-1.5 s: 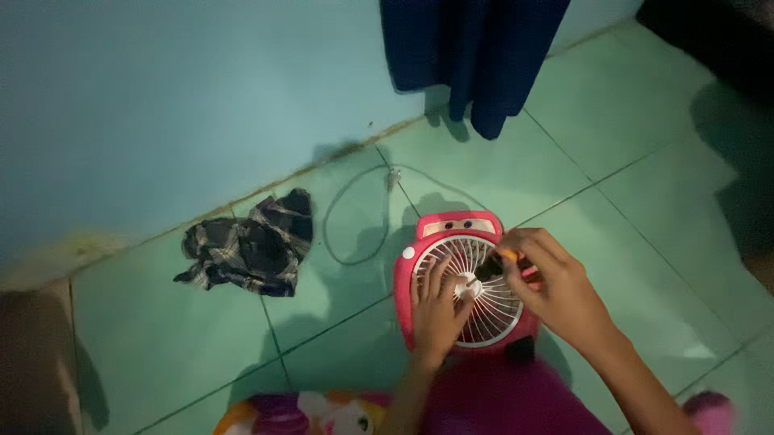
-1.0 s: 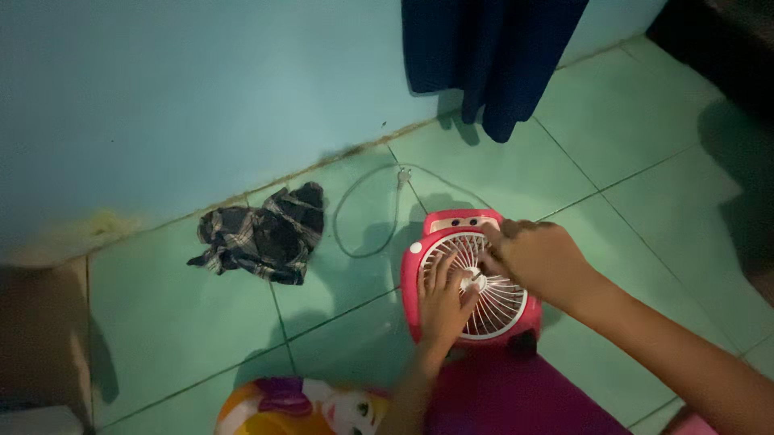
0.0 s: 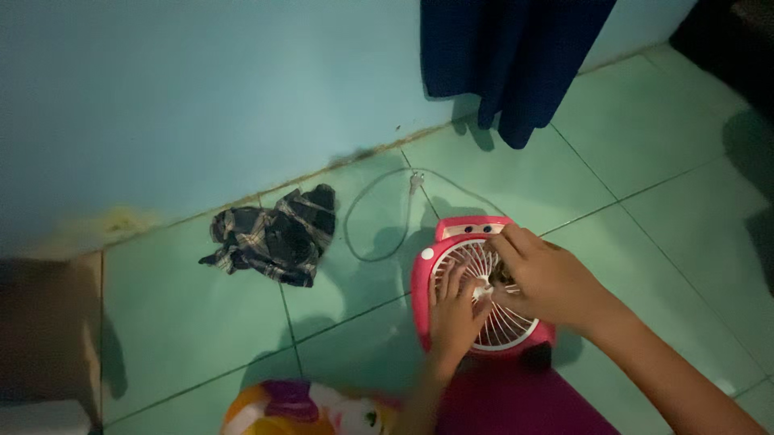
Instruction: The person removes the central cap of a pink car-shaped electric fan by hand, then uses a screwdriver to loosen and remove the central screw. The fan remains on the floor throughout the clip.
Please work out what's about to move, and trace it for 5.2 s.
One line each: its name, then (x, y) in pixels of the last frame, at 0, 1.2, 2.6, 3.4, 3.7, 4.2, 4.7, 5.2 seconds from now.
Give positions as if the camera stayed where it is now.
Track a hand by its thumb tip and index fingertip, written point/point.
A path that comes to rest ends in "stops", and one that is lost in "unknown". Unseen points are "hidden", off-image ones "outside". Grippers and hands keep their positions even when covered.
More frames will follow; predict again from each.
black and orange screwdriver: (502, 275) (509, 276) (509, 274) (461, 305) (380, 336) (380, 336) (274, 353) (328, 321)
left hand: (490, 300)/(480, 284) (490, 297)/(480, 282) (487, 298)/(474, 280) (491, 301)/(474, 278) (493, 306)/(475, 272) (472, 310)/(465, 282) (296, 349)/(258, 355) (344, 332)/(327, 321)
right hand: (484, 290)/(490, 241) (501, 257)/(518, 229) (504, 277)/(532, 267) (497, 284)/(501, 257) (462, 347)/(455, 309) (454, 342)/(440, 320) (460, 336)/(452, 320) (457, 343)/(439, 314)

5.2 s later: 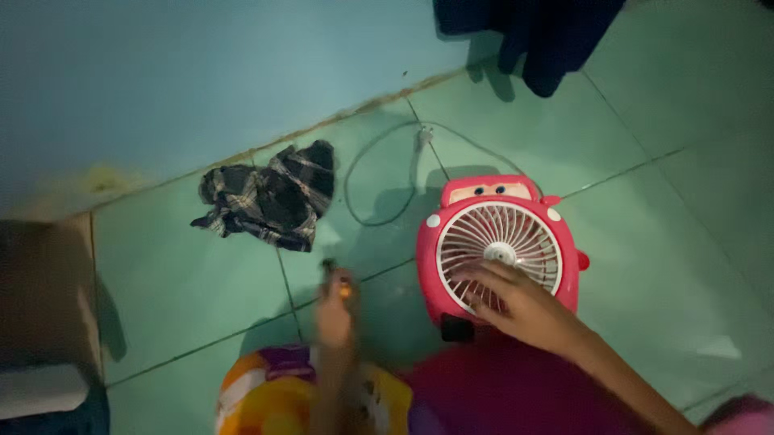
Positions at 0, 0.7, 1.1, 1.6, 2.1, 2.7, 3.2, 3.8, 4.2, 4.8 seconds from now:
black and orange screwdriver: (337, 278) (473, 225) (495, 234) (496, 256) (483, 253) (473, 243) (493, 252) (634, 216) (564, 245) (510, 253)
left hand: (355, 288)/(338, 277) (485, 269)/(476, 236) (498, 285)/(489, 273) (501, 290)/(490, 270) (485, 281)/(469, 264) (484, 279)/(464, 259) (495, 293)/(493, 273) (504, 263)/(491, 233) (503, 251)/(500, 225) (512, 237)/(499, 199)
right hand: (473, 306)/(455, 276) (442, 339)/(440, 300) (475, 306)/(461, 270) (461, 352)/(449, 321) (444, 335)/(437, 290) (440, 331)/(437, 284) (530, 281)/(509, 244) (589, 228)/(606, 220) (544, 278)/(541, 246) (498, 283)/(494, 242)

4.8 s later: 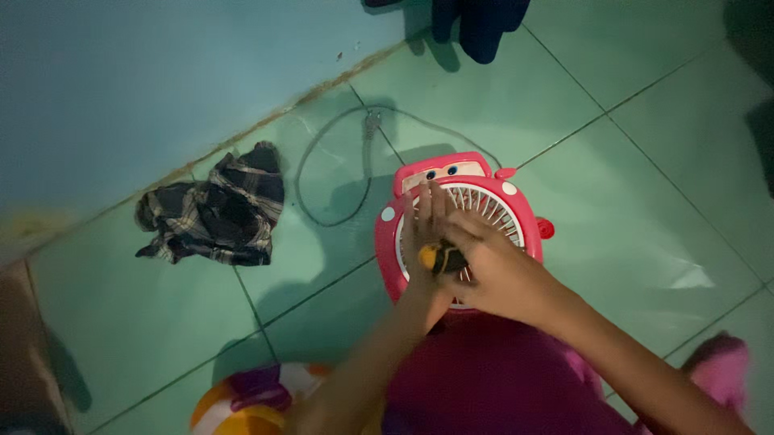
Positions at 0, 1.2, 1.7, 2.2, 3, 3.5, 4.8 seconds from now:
black and orange screwdriver: (445, 257) (438, 256) (549, 204) (508, 213) (487, 220) (476, 224) (468, 213)
left hand: (463, 226)/(445, 189) (479, 243)/(451, 198) (460, 253)/(442, 215) (461, 252)/(452, 238) stops
right hand: (449, 282)/(440, 239) (432, 273)/(429, 210) (522, 227)/(535, 219) (485, 221)/(503, 216) (463, 238)/(501, 197) (478, 248)/(473, 218) (442, 233)/(454, 176)

